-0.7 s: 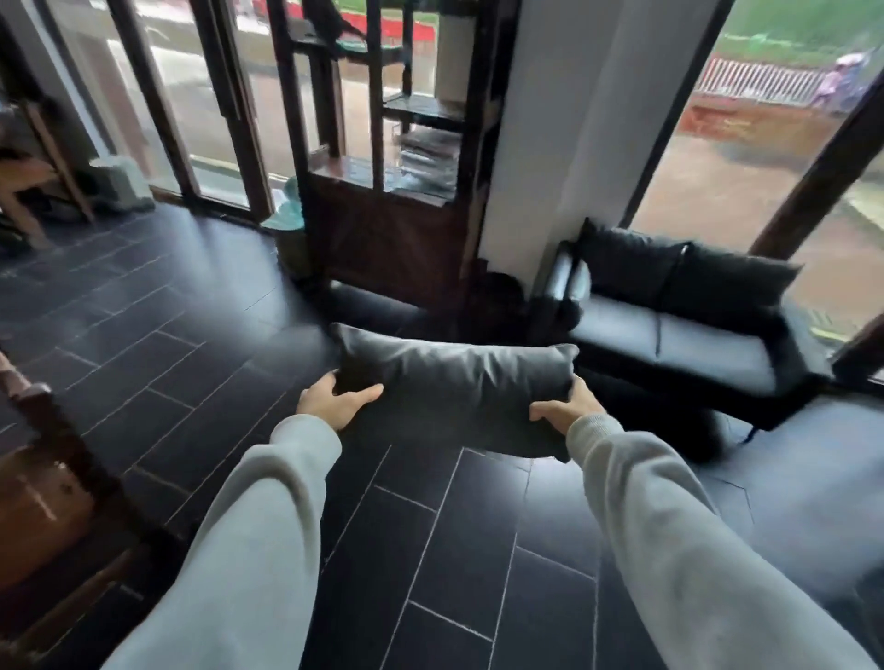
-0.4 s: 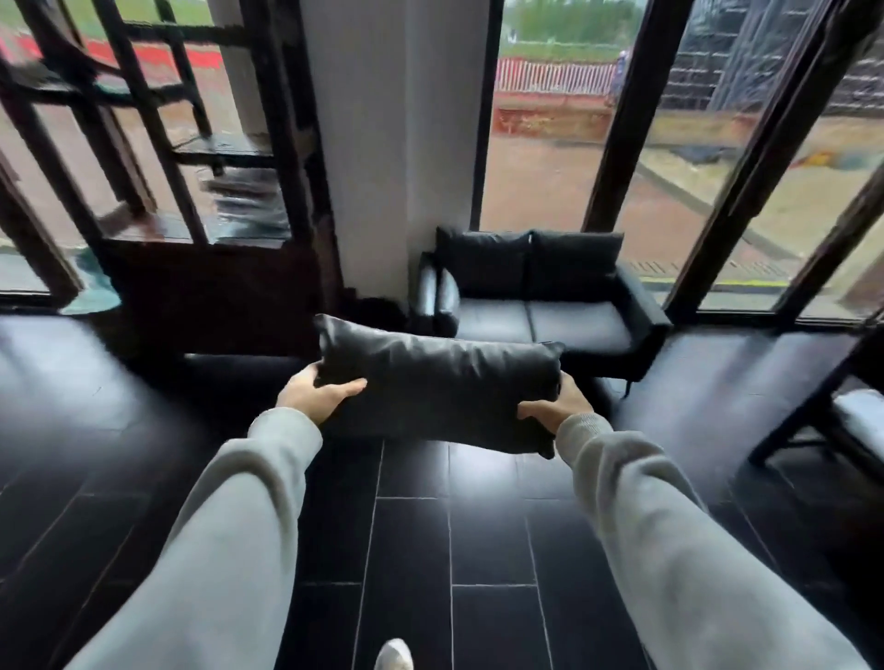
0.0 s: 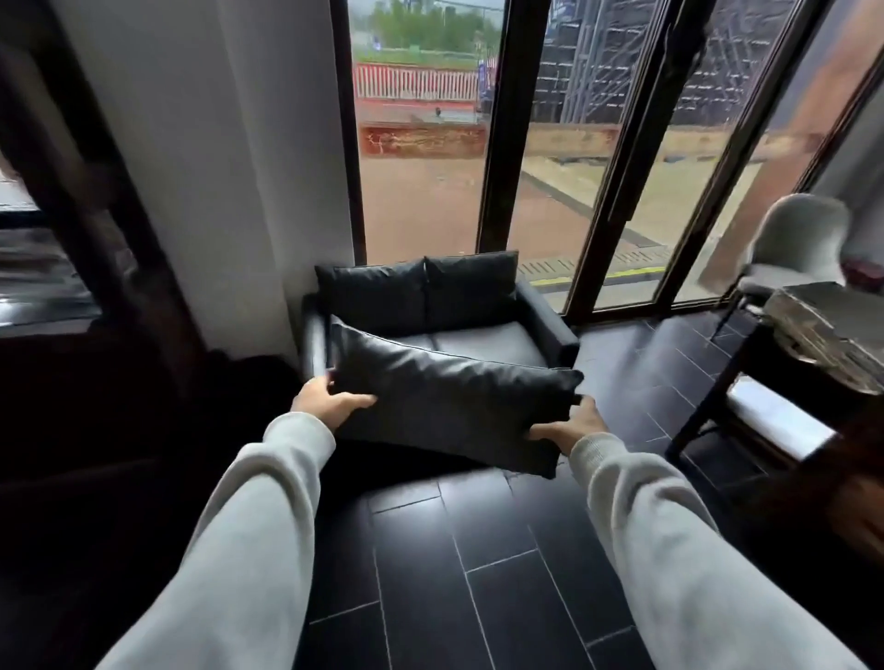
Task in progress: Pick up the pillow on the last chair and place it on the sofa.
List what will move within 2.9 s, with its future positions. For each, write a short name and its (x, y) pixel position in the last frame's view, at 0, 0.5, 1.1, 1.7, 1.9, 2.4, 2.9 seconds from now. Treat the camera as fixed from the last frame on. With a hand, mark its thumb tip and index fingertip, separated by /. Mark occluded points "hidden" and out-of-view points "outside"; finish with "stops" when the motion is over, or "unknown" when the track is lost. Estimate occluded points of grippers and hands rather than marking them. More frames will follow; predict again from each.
dark gray rectangular pillow: (453, 402) (499, 299) (512, 241) (531, 277) (532, 297) (530, 322) (532, 326)
left hand: (375, 400)/(346, 379) (448, 282)/(430, 266) (484, 215)/(479, 214) (520, 252)/(515, 253) (521, 277)/(518, 276) (520, 300)/(517, 302) (521, 306)/(510, 308)
right hand: (524, 434)/(569, 402) (540, 335)/(576, 323) (532, 268)/(564, 272) (542, 292)/(560, 305) (542, 306)/(561, 319) (542, 334)/(552, 343) (543, 329)/(553, 346)

